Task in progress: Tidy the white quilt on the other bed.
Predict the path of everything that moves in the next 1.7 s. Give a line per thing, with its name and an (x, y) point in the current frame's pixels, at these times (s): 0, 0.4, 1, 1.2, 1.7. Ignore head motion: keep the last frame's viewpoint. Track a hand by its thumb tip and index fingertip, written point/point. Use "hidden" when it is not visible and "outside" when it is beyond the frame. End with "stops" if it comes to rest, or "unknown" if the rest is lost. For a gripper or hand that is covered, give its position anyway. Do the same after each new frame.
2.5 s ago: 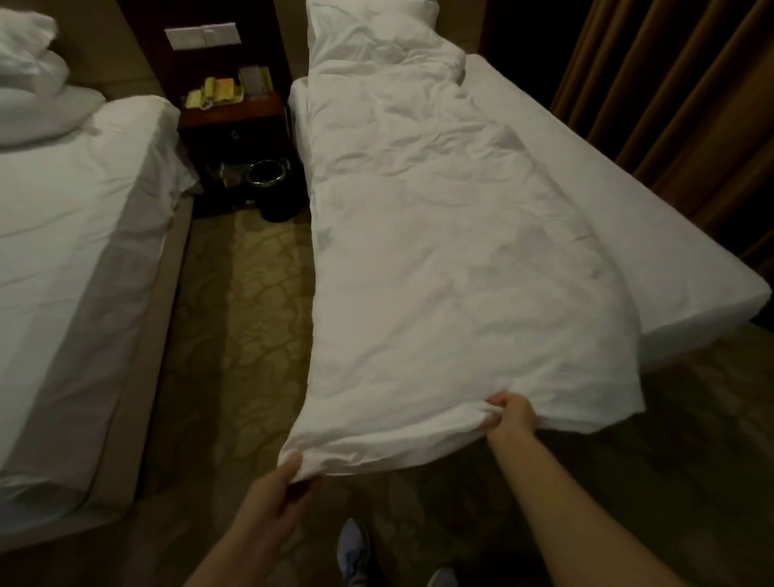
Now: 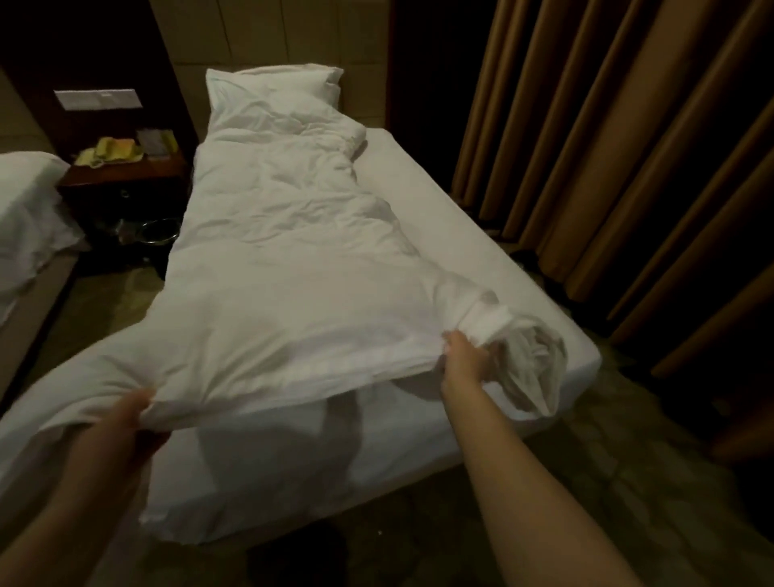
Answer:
white quilt: hidden hidden (307, 318) (285, 315) (263, 324)

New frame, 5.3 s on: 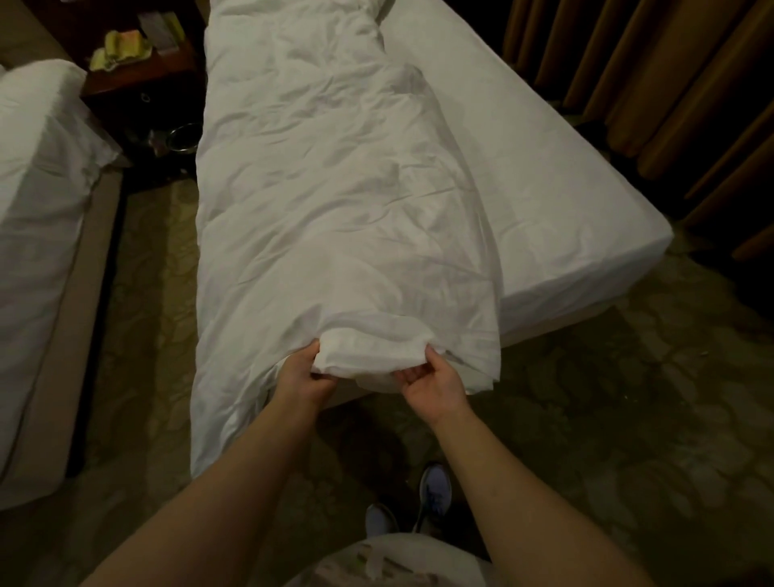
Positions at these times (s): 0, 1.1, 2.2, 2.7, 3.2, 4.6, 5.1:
white quilt: (336, 200) (338, 186) (321, 270) (353, 303) (345, 325) hidden (363, 282)
left hand: (356, 354)/(354, 341) (314, 343)/(317, 342) (344, 485)/(348, 463) (328, 502)/(344, 492) (295, 483)/(307, 469) unknown
right hand: (423, 345)/(410, 343) (428, 311)/(421, 315) (481, 413)/(494, 407) (543, 411)/(545, 393) (541, 452)/(552, 415) unknown

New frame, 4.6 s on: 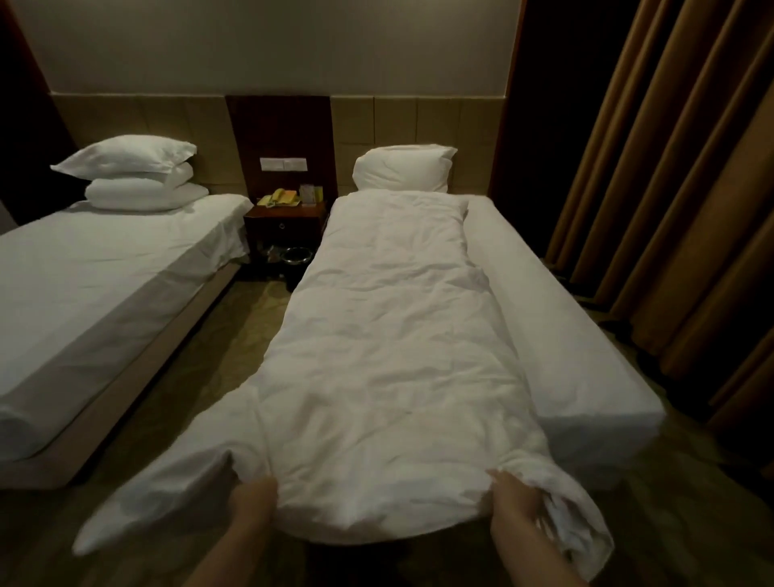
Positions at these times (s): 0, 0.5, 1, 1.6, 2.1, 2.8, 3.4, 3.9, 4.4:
white quilt: hidden (389, 330) (354, 274) (338, 231) (343, 235) (340, 234) (355, 204) (357, 175) (382, 197)

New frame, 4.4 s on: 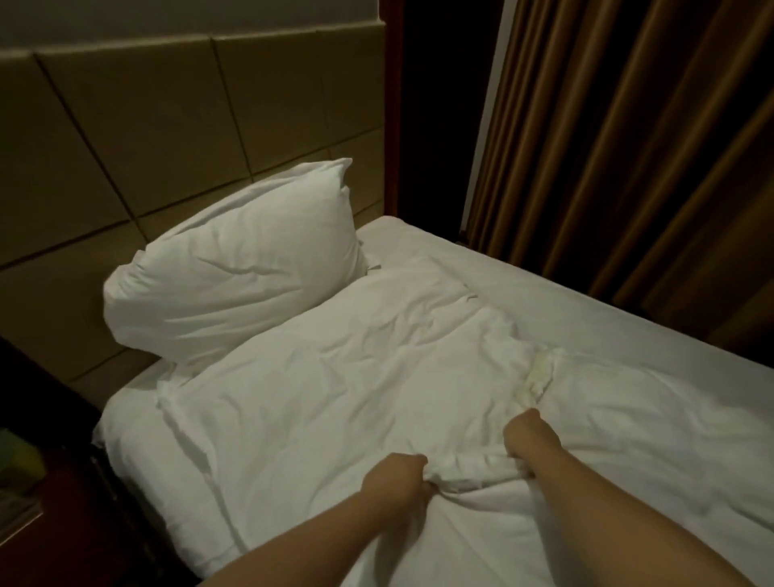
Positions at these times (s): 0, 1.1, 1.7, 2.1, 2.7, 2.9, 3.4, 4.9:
white quilt: (447, 442) (387, 337) (363, 349) (341, 360) (276, 346) (269, 349) (241, 348) (255, 367)
left hand: (440, 481)/(421, 477) (276, 323)/(273, 320) (240, 304)/(258, 312) (213, 366)/(221, 361) (179, 401)/(189, 388) (169, 404)/(173, 400) (161, 412)/(153, 406) (177, 410)/(178, 413)
right hand: (514, 435)/(523, 429) (342, 327)/(350, 326) (343, 335)/(365, 325) (302, 365)/(321, 349) (176, 386)/(171, 375) (173, 391)/(173, 382) (154, 405)/(162, 402) (170, 414)/(187, 397)

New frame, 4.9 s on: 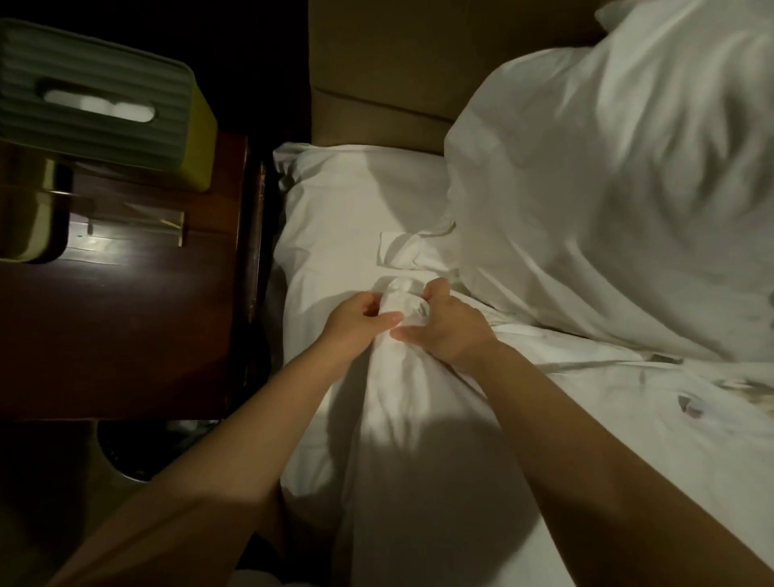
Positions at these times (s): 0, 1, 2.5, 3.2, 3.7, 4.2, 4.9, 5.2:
white quilt: (556, 472) outside outside outside outside outside outside outside
left hand: (397, 313)/(391, 302) (389, 357)/(394, 351) outside outside outside outside outside outside
right hand: (389, 326)/(419, 299) (428, 457)/(443, 410) outside outside outside outside outside outside

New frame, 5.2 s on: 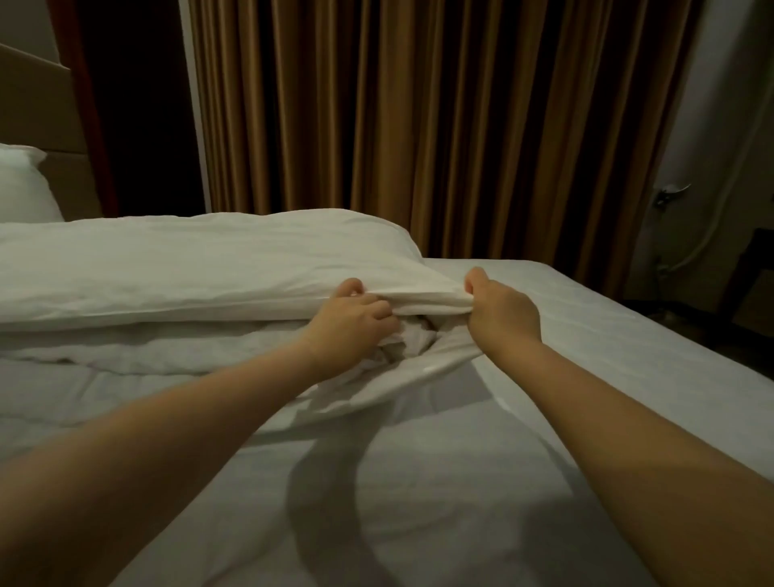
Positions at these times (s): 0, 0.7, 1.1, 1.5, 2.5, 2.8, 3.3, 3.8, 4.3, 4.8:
white quilt: (212, 303) (206, 310) (212, 314) (223, 311) (232, 320) (235, 322) (228, 333) (210, 337) (223, 288) (203, 338)
left hand: (366, 342)/(381, 337) (381, 300)/(391, 292) (377, 313)/(397, 303) (401, 313)/(395, 313) (392, 344)/(392, 347) (383, 352)/(389, 342) (370, 414)/(370, 381) (345, 461)/(353, 441) (320, 353)/(311, 351) (326, 418)/(327, 390)
right hand: (470, 294)/(470, 292) (399, 355)/(393, 334) (447, 374)/(449, 376) (407, 342)/(448, 335) (438, 390)/(449, 383) (474, 390)/(477, 390) (449, 388)/(486, 371) (466, 341)/(467, 346) (500, 205)/(496, 217) (503, 366)/(502, 371)

